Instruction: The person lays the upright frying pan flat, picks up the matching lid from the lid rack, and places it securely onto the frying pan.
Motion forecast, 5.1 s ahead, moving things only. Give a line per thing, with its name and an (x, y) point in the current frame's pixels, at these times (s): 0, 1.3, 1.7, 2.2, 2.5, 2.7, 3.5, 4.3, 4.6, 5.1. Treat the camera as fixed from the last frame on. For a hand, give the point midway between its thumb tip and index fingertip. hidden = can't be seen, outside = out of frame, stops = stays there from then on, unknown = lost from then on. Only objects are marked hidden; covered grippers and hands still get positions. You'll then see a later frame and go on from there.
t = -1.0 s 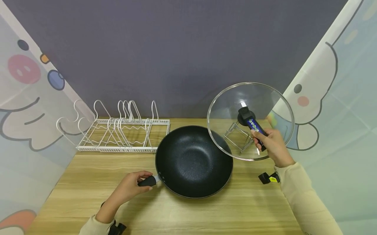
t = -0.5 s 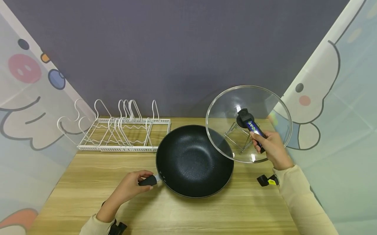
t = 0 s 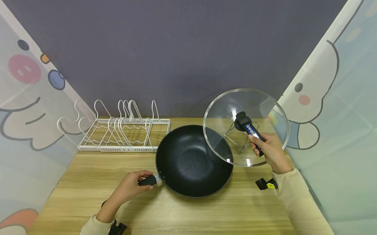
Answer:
glass pan lid with black and blue handle: (246, 127) (237, 136) (234, 139) (230, 142) (227, 144) (225, 146) (216, 151) (210, 155) (207, 155) (204, 156)
right hand: (251, 139) (246, 145) (243, 148) (240, 150) (238, 152) (236, 153) (229, 157) (222, 160) (219, 161) (216, 161)

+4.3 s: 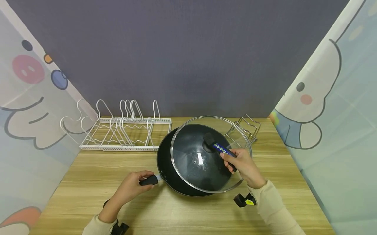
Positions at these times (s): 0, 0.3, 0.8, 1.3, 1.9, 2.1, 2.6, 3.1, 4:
glass pan lid with black and blue handle: (211, 154) (208, 155) (205, 156) (202, 156) (198, 157) (197, 158) stops
right hand: (223, 159) (220, 160) (217, 160) (212, 160) (209, 161) stops

